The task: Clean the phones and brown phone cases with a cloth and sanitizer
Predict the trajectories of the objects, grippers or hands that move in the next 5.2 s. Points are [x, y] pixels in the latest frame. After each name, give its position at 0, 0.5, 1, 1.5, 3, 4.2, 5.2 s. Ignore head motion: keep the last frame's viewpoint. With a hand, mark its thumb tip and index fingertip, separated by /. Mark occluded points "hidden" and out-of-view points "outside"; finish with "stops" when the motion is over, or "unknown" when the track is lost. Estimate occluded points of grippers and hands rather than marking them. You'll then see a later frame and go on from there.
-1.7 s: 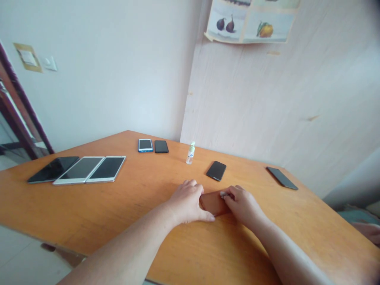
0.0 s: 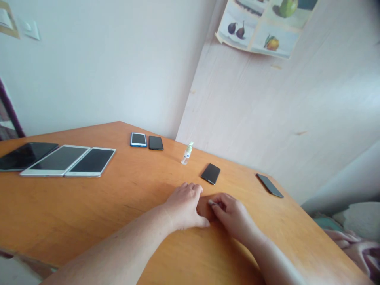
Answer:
translucent brown phone case: [208, 207] [213, 206] [213, 204] [212, 203] [211, 205] [223, 208] [210, 204]
small grey cleaning cloth: [211, 203] [228, 204] [232, 202] [230, 201] hidden [199, 199] [216, 198]
left hand: [206, 224]/[201, 199] [206, 225]/[201, 201] [205, 223]/[201, 201] [204, 221]/[201, 201] [204, 221]/[202, 197] [207, 218]/[202, 174] [206, 216]/[205, 181]
right hand: [216, 206]/[215, 209] [230, 206]/[231, 210] [234, 205]/[233, 206] [231, 204]/[229, 205] [221, 202]/[214, 192] [205, 200]/[200, 200] [218, 200]/[216, 201]

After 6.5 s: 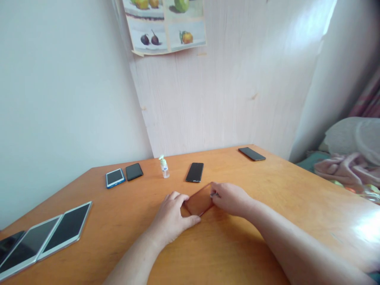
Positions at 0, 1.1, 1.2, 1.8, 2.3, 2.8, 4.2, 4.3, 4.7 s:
translucent brown phone case: [200, 201] [196, 195] [196, 194] [201, 195] [199, 198] [198, 202] [209, 194] [194, 212] [200, 206]
small grey cleaning cloth: [213, 194] [199, 196] [206, 188] [214, 177] [211, 184] [210, 187] [188, 211] [191, 206] [209, 191]
left hand: [199, 219]/[191, 201] [190, 197]/[192, 205] [189, 197]/[191, 204] [184, 193]/[188, 202] [182, 193]/[185, 201] [198, 215]/[187, 197] [199, 226]/[189, 190] stops
right hand: [217, 195]/[215, 197] [202, 195]/[198, 195] [209, 185]/[207, 188] [214, 177]/[212, 178] [213, 181]/[210, 183] [210, 184]/[208, 187] [193, 210]/[187, 213] [197, 204]/[192, 207] [210, 190]/[212, 196]

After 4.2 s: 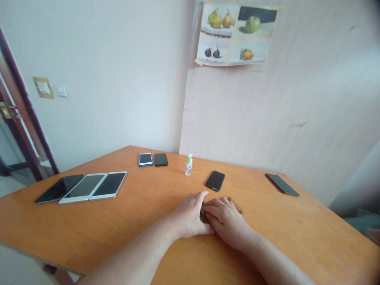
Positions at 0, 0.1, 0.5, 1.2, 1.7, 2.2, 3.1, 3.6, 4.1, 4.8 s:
translucent brown phone case: [229, 204] [209, 215] [216, 212] [217, 212] [213, 214] [210, 214] [230, 207] [218, 213] [211, 213] [208, 217]
small grey cleaning cloth: [203, 211] [207, 208] [227, 202] [229, 201] [217, 208] [209, 207] [202, 213] [226, 212] [214, 212] [204, 211]
left hand: [212, 230]/[209, 193] [212, 231]/[208, 193] [212, 232]/[209, 194] [210, 231]/[209, 194] [208, 230]/[209, 195] [206, 228]/[209, 196] [207, 228]/[210, 197] [206, 231]/[209, 200] [207, 231]/[210, 201] [206, 228]/[211, 203]
right hand: [209, 213]/[201, 213] [213, 209]/[207, 210] [228, 201]/[228, 208] [233, 202]/[229, 203] [221, 207]/[219, 215] [215, 212]/[209, 214] [210, 217]/[202, 219] [235, 213]/[232, 216] [223, 213]/[219, 219] [213, 209]/[205, 209]

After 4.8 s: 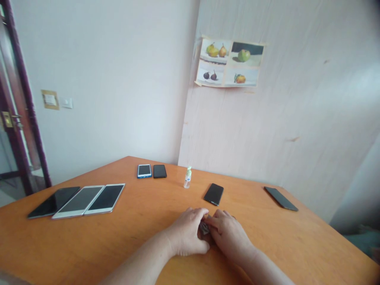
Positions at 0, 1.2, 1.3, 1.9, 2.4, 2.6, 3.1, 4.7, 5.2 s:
translucent brown phone case: [208, 234] [215, 230] [214, 230] [210, 228] [219, 233] [217, 232] [212, 234] [217, 240] [217, 236]
small grey cleaning cloth: [204, 227] [221, 238] [215, 241] [210, 234] [218, 229] [218, 229] [218, 229] [221, 232] [211, 225]
left hand: [206, 247]/[211, 218] [206, 251]/[209, 216] [207, 251]/[209, 218] [206, 249]/[209, 216] [195, 239]/[207, 215] [191, 232]/[205, 220] [198, 214]/[201, 212] [216, 232]/[215, 235] [202, 225]/[205, 229]
right hand: [213, 226]/[205, 225] [231, 240]/[225, 246] [228, 244]/[218, 250] [218, 234]/[212, 240] [238, 212]/[234, 215] [236, 219]/[238, 226] [232, 239]/[235, 240] [231, 242]/[234, 244] [235, 245]/[236, 246]

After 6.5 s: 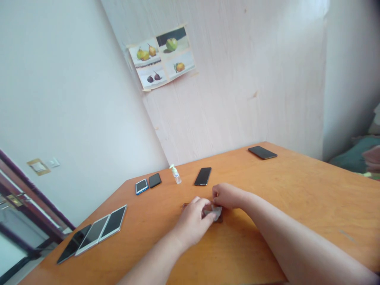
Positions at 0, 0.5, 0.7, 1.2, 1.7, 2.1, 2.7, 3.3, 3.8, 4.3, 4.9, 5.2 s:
translucent brown phone case: [205, 211] [199, 210] [198, 211] [204, 216] [205, 215] [202, 221] [200, 222] [201, 221] [201, 221] [201, 221] [202, 220] [201, 224]
small grey cleaning cloth: [216, 212] [209, 208] [209, 208] [209, 208] [212, 200] [199, 212] [200, 203] [204, 201] [205, 202] [207, 206] [207, 206] [191, 214]
left hand: [213, 214]/[214, 209] [186, 199]/[186, 197] [187, 205]/[189, 204] [192, 213]/[193, 212] [192, 213]/[195, 212] [191, 216]/[195, 215] [190, 219]/[196, 213] [189, 219]/[198, 214] stops
right hand: [219, 202]/[216, 201] [211, 200]/[215, 199] [214, 210]/[214, 205] [217, 202]/[220, 201] [217, 195]/[221, 200] [207, 210]/[209, 211] [207, 202]/[208, 206] [211, 200]/[209, 202] [213, 202]/[210, 204] [214, 205]/[211, 208] [214, 206]/[216, 212] [204, 223]/[201, 226]

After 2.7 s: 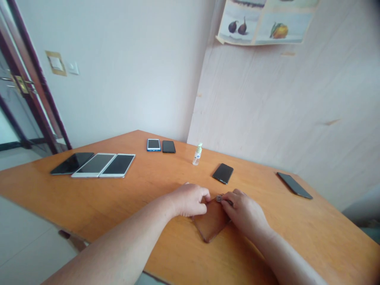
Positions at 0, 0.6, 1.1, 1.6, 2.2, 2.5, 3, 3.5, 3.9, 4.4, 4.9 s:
translucent brown phone case: [213, 219] [215, 218] [215, 218] [214, 218] [215, 217] [212, 221] [213, 220] [214, 218] [210, 222] [216, 208] [211, 222]
small grey cleaning cloth: [219, 199] [222, 199] [223, 201] [227, 206] [230, 208] [215, 209] [219, 204] [222, 200] [210, 207] [193, 218] [215, 211]
right hand: [225, 202]/[222, 205] [229, 201]/[224, 201] [231, 205]/[224, 204] [233, 209]/[227, 210] [235, 212]/[233, 218] [222, 224]/[216, 224] [222, 217]/[215, 209] [228, 202]/[224, 200] [217, 215]/[210, 215] [206, 234]/[193, 233] [226, 219]/[214, 219]

